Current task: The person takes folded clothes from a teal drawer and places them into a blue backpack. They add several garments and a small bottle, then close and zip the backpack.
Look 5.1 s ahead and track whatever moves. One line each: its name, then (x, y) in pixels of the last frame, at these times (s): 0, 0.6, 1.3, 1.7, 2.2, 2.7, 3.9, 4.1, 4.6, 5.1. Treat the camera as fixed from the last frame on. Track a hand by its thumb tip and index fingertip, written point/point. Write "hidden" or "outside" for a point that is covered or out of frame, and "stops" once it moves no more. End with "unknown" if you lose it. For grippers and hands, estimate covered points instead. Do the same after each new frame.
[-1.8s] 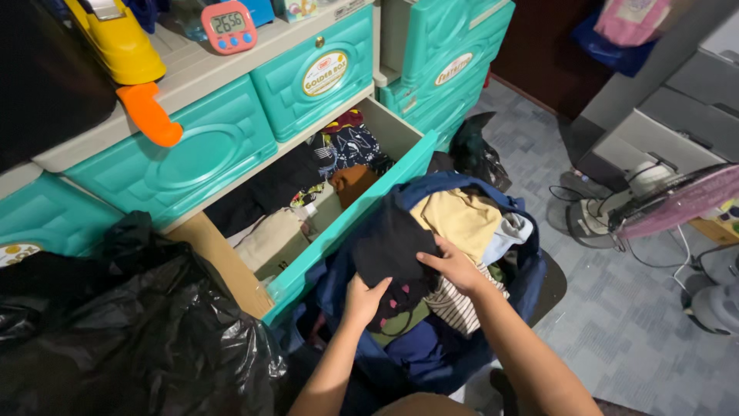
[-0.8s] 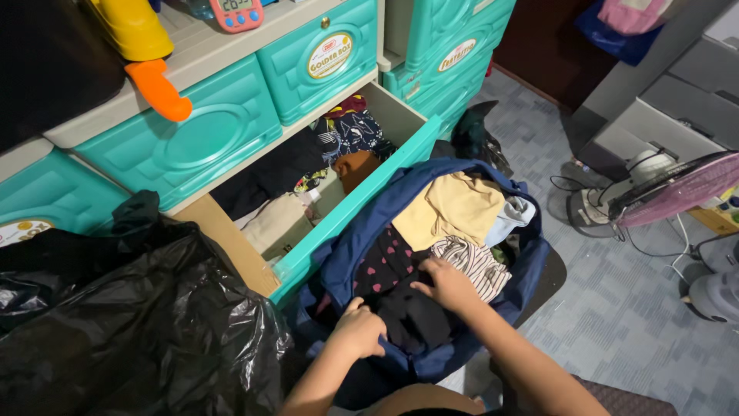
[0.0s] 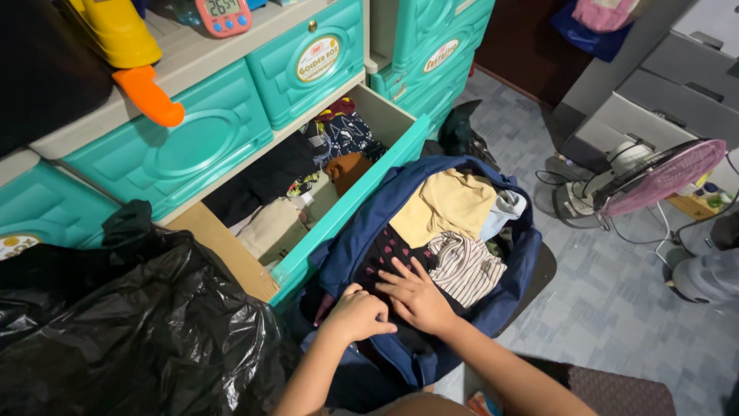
rust-brown garment: (348, 171) (348, 171) (348, 171) (351, 168) (352, 169) (355, 139) (422, 287) (458, 243) (460, 270) (448, 273)
blue backpack: (421, 272) (434, 251) stops
left hand: (391, 332)/(378, 325) (354, 207)/(357, 206) (359, 160)/(358, 158) (355, 162)/(350, 163) (358, 151)/(352, 162) (353, 141)/(354, 138) (436, 246)/(439, 241) (453, 221)/(456, 210) (452, 238)/(441, 212) (475, 291)/(461, 233)
right hand: (393, 304)/(379, 285) (405, 242)/(404, 214) (410, 243)/(406, 217) (411, 240)/(406, 214) (411, 241)/(406, 216) (410, 241)/(405, 216) (447, 276)/(443, 260) (485, 240)/(479, 231) (494, 244)/(491, 227) (467, 264)/(468, 232)

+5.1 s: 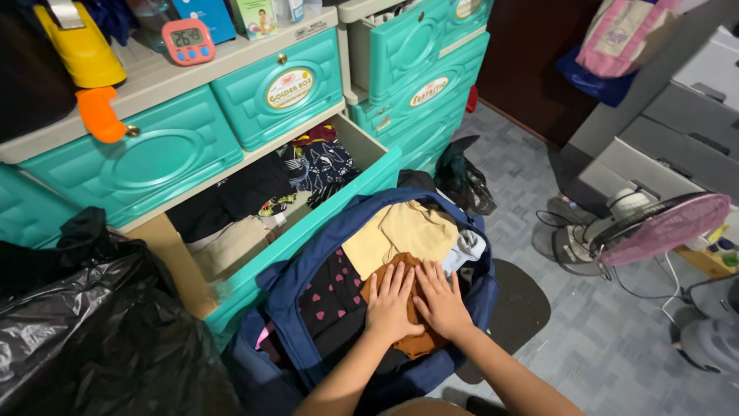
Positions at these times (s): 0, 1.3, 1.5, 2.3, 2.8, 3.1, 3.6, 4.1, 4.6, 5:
rust-brown garment: (410, 306) (411, 298) (417, 288) stops
left hand: (421, 328)/(411, 267) (323, 309)/(323, 295) (310, 318)/(310, 305) (304, 290)/(307, 287) (305, 259)/(307, 256) (310, 266)/(311, 264) stops
right hand: (417, 299)/(421, 266) (390, 306)/(386, 282) (359, 321)/(357, 290) (338, 340)/(331, 313) (349, 280)/(336, 269) (334, 89)/(331, 71) outside outside outside outside

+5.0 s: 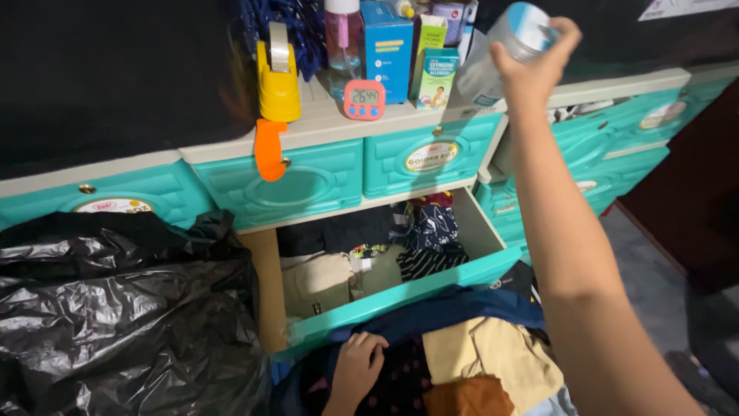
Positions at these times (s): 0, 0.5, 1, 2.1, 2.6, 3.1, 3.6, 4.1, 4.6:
clear plastic jar with blue label: (506, 53) (446, 274) (368, 393) outside outside outside outside stops
blue backpack: (433, 362) (433, 362) (433, 362) outside outside outside outside (441, 330) (441, 330)
left hand: (379, 348)/(382, 345) (378, 354)/(381, 345) outside/(341, 371) outside outside outside (335, 399)/(335, 387) (364, 353)/(363, 345) (341, 329)/(340, 320)
right hand: (496, 50)/(552, 22) (487, 265)/(462, 253) (405, 391)/(418, 349) outside outside/(324, 394) (326, 415)/(332, 397) (361, 385)/(356, 376) (476, 228)/(475, 221) (451, 14)/(455, 4)

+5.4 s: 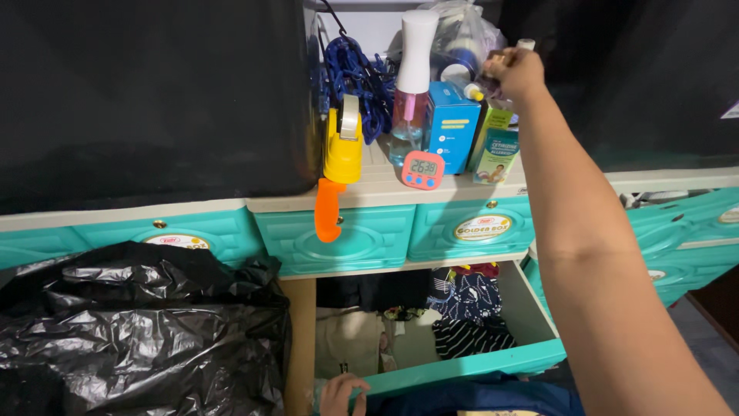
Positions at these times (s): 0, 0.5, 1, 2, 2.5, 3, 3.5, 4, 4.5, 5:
pink bottle with gold cap: (494, 81) (512, 46) (592, 90) outside outside outside outside outside outside outside
blue backpack: (479, 399) (479, 399) (479, 399) (479, 399) (479, 399) outside outside outside outside outside
left hand: (360, 391)/(364, 385) (361, 394)/(365, 384) (388, 375)/(394, 372) outside outside outside outside outside outside outside
right hand: (485, 65)/(498, 55) outside (679, 25)/(684, 23) outside/(392, 412) outside outside outside outside outside outside

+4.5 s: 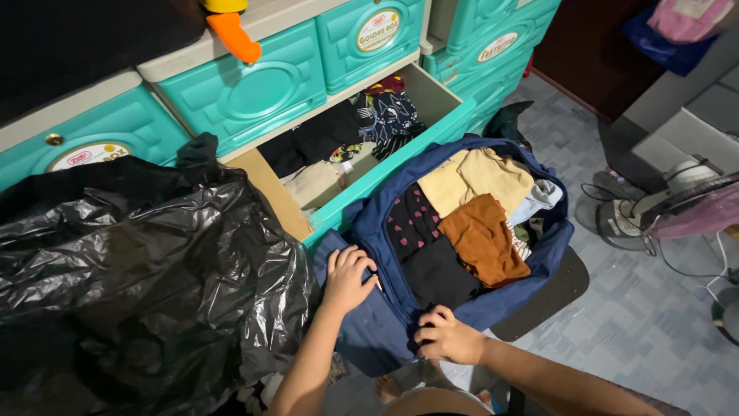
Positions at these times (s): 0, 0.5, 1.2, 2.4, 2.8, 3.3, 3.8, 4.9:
left hand: (375, 277)/(371, 268) (415, 360)/(402, 345) (418, 340)/(409, 344) (416, 337)/(408, 335) (415, 337)/(410, 332) (415, 336)/(409, 332) (347, 236)/(338, 239) (347, 231)/(339, 233)
right hand: (427, 359)/(422, 355) (416, 338)/(416, 331) (418, 352)/(434, 358) (420, 333)/(421, 348) (419, 336)/(421, 349) (415, 340)/(418, 347) (420, 347)/(423, 357) (358, 264)/(370, 260)

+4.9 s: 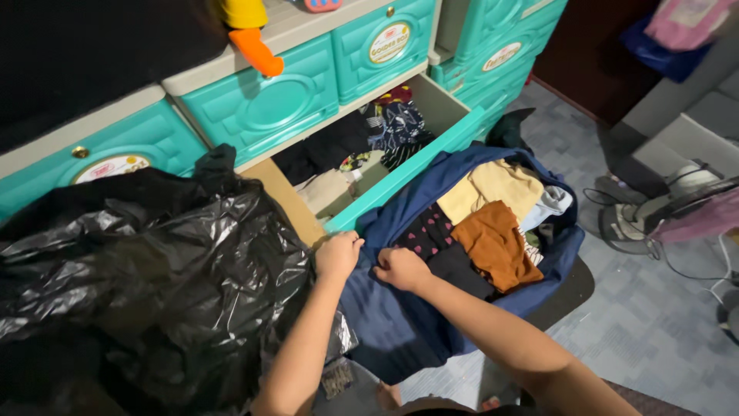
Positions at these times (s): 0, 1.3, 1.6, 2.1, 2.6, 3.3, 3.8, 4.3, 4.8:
left hand: (362, 239)/(354, 241) (468, 302)/(482, 278) (467, 317)/(480, 276) (466, 316)/(478, 276) (466, 308)/(475, 275) (459, 309)/(447, 259) (399, 227)/(389, 230) (395, 219)/(387, 219) (393, 226)/(384, 225)
right hand: (375, 271)/(386, 267) (551, 258)/(553, 255) (554, 266)/(545, 272) (559, 225)/(571, 217) (566, 252)/(558, 264) (512, 159)/(498, 156) (465, 229)/(463, 207) (458, 245)/(460, 227) (438, 326)/(419, 315)

